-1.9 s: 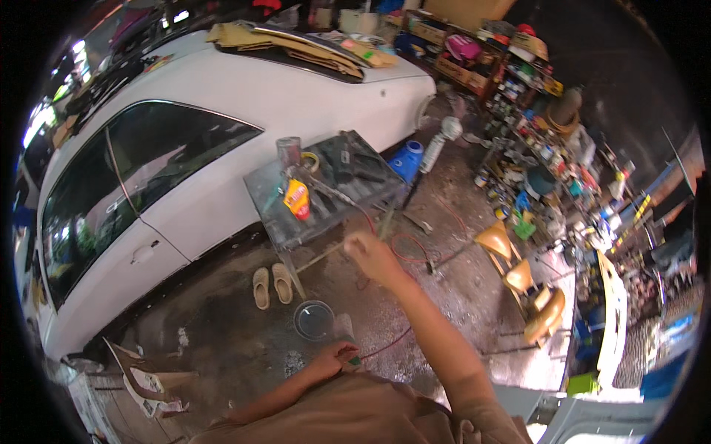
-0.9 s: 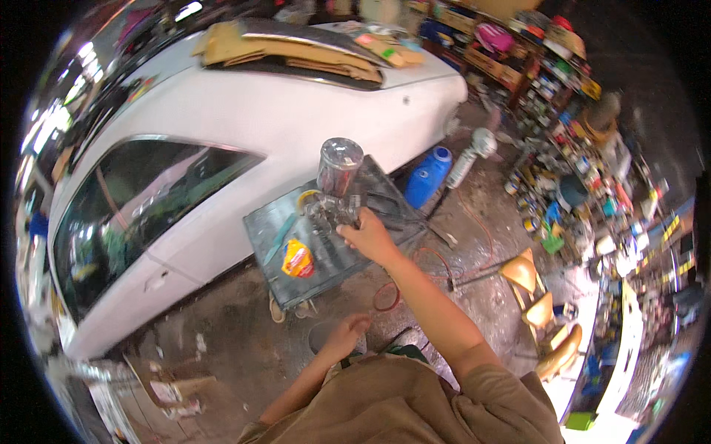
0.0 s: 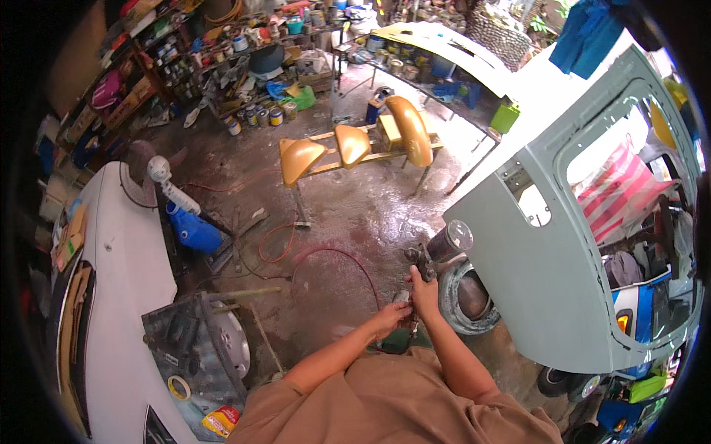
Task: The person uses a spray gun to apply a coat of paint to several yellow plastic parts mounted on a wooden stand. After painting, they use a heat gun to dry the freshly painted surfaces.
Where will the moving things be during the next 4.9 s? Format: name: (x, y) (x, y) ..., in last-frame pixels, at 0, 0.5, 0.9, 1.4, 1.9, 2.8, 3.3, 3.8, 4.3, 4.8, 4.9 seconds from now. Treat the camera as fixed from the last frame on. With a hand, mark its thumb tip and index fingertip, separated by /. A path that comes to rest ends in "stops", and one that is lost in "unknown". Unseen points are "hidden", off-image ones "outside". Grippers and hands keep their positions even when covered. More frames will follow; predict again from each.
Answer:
spray gun with metal cup: (427, 258) (457, 250) (482, 255) (485, 253) (458, 198) (440, 197) (438, 197) (447, 195) (488, 141) (474, 158) (473, 159)
red air hose: (331, 250) (355, 247) (384, 249) (391, 239) (374, 210) (351, 230) (352, 231) (352, 229) (343, 256) (377, 216) (378, 215)
left hand: (411, 307)/(418, 307) (440, 300)/(444, 299) (461, 265)/(464, 250) (472, 261)/(474, 258) (445, 228)/(443, 225) (444, 236)/(450, 236) (442, 236)/(447, 235) (448, 239)/(454, 238) (439, 281)/(446, 276) (478, 207)/(482, 208) (477, 208)/(481, 208)
right hand: (414, 266)/(409, 277) (441, 261)/(439, 263) (450, 265)/(450, 260) (457, 271)/(455, 263) (447, 219)/(448, 222) (433, 208)/(437, 214) (431, 210)/(435, 214) (441, 208)/(443, 213) (488, 161)/(482, 173) (471, 173)/(469, 182) (470, 173)/(468, 182)

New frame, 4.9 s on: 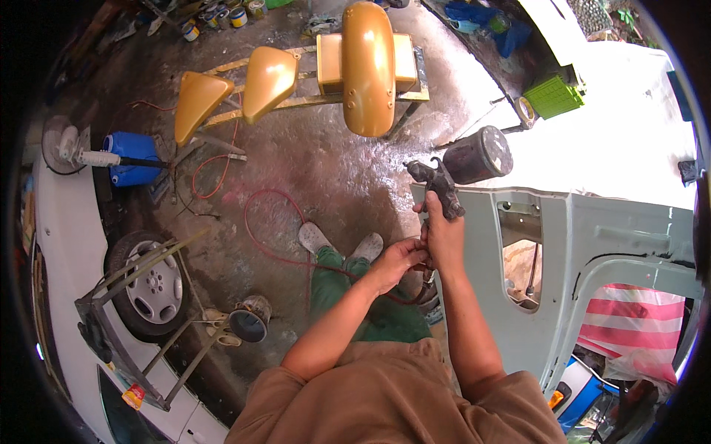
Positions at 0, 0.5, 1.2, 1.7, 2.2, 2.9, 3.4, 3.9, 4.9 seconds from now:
spray gun with metal cup: (443, 180) (440, 166) (452, 150) (379, 137) (420, 104) (449, 83) (410, 45) (383, 19) outside
red air hose: (248, 231) (271, 250) (267, 248) (272, 245) (234, 219) (238, 213) (233, 192) (226, 179) (232, 169)
left hand: (425, 249)/(433, 249) (379, 285)/(375, 277) (345, 277)/(341, 265) (352, 280)/(356, 252) (397, 172)/(422, 177) (434, 148)/(456, 145) (420, 105)/(437, 104) (396, 68)/(415, 67) (401, 15)/(418, 12)
right hand: (433, 194)/(426, 203) (424, 179)/(432, 180) (430, 165)/(440, 167) (366, 157)/(377, 159) (404, 119)/(409, 135) (420, 94)/(434, 104) (396, 57)/(402, 75) (369, 27)/(379, 44) outside

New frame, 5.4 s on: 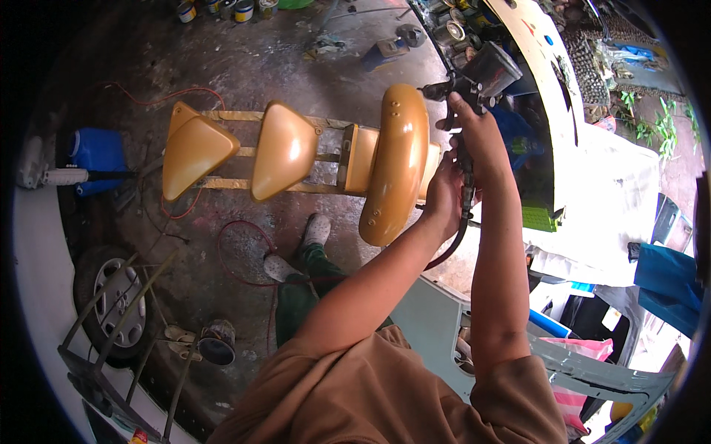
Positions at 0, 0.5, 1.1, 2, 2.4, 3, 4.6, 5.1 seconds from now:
spray gun with metal cup: (467, 91) (483, 84) (431, 63) (547, 235) (524, 152) (481, 115) (443, 265) (485, 124)
red air hose: (267, 285) (266, 281) (263, 280) (382, 323) (394, 298) (424, 283) (434, 306) (451, 291)
left hand: (449, 149)/(473, 153) (454, 126)/(486, 140) (421, 135)/(457, 138) (363, 312)/(362, 308) (367, 313)/(365, 306) (405, 307)/(398, 305) (434, 313)/(422, 316) (443, 308)/(432, 310)
right hand: (455, 99)/(451, 111) (465, 82)/(463, 102) (421, 75)/(425, 94) (543, 241)/(527, 244) (516, 158)/(505, 170) (476, 130)/(474, 131) (455, 262)/(444, 256) (485, 148)/(484, 136)

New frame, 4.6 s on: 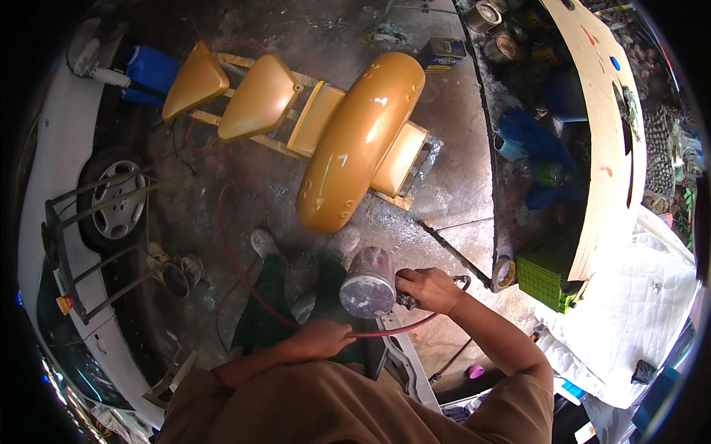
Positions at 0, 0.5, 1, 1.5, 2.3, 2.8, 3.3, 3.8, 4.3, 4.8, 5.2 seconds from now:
spray gun with metal cup: (389, 291) (488, 108) (581, 36) (332, 328) (267, 234) (263, 226) (294, 173) (361, 30) (294, 202) (231, 311) (235, 306)
red air hose: (361, 335) (381, 326) (324, 313) (182, 262) (138, 181) (136, 159) (146, 148) (157, 126) (150, 130) (168, 154) (157, 181)
left hand: (354, 341)/(342, 339) (358, 340)/(348, 335) (280, 319)/(275, 316) (153, 215)/(155, 212) (113, 162)/(115, 160) (113, 142)/(108, 153) (118, 143)/(112, 151) (120, 143)/(115, 152) (119, 127)/(112, 137) (137, 138)/(132, 144) (142, 170)/(142, 173)
right hand: (408, 294)/(394, 279) (480, 141)/(485, 127) (569, 42)/(556, 65) (300, 328)/(303, 313) (243, 228)/(250, 231) (242, 210)/(260, 223) (273, 155)/(288, 176) (336, 19)/(353, 45) (286, 178)/(288, 185) (227, 296)/(233, 289) (207, 289)/(222, 283)

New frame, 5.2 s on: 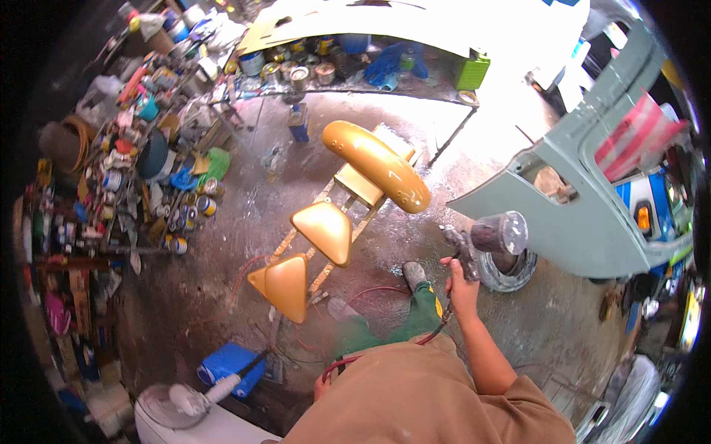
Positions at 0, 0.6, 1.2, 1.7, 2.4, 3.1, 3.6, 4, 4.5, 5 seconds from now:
spray gun with metal cup: (467, 244) (392, 241) (384, 268) (382, 199) (358, 174) (309, 164) (251, 202) (274, 245) (302, 260) (316, 257)
red air hose: (344, 361) (418, 360) (431, 364) (420, 353) (394, 349) (393, 336) (396, 335) (404, 343) (363, 381) (334, 381)
left hand: (328, 372)/(330, 376) (400, 375)/(397, 380) (410, 385)/(407, 384) (403, 374)/(401, 373) (374, 381)/(370, 378) (383, 362)/(384, 364) (391, 360)/(389, 363) (397, 362)/(394, 364) (333, 392)/(336, 394) (306, 402)/(312, 404)
right hand: (453, 261)/(451, 256) (395, 255)/(393, 239) (390, 280)/(390, 268) (383, 217)/(388, 206) (352, 189)/(361, 188) (305, 182)/(320, 183) (261, 219)/(271, 210) (288, 256)/(289, 240) (307, 279)/(310, 260) (310, 269)/(321, 257)

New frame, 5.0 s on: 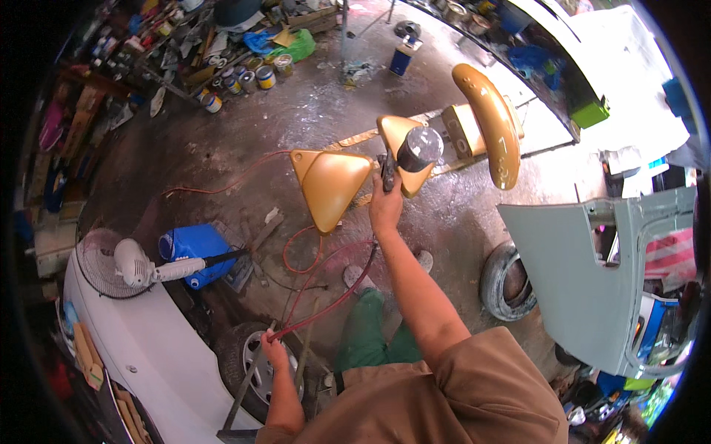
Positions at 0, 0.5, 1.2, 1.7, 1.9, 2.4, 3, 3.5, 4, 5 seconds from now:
spray gun with metal cup: (391, 168) (440, 253) (448, 197) (437, 180) (454, 162) (428, 148) (451, 113) (421, 103) (497, 188) (389, 227)
red air hose: (311, 319) (316, 348) (350, 344) (370, 341) (375, 337) (386, 331) (397, 314) (403, 313) (390, 337) (328, 303)
left hand: (269, 329)/(273, 333) (272, 328)/(272, 332) (318, 333)/(314, 332) (338, 336)/(333, 336) (343, 334)/(338, 335) (353, 337)/(349, 334) (366, 331)/(361, 329) (368, 328)/(366, 328) (345, 347)/(342, 343) (396, 246)/(409, 237)
right hand: (379, 176)/(394, 172) (423, 263)/(431, 262) (437, 213)/(450, 204) (434, 196)/(440, 188) (445, 177)/(452, 174) (425, 164)/(432, 154) (440, 124)/(453, 121) (412, 118)/(420, 121) (484, 191)/(482, 198) (390, 244)/(396, 228)

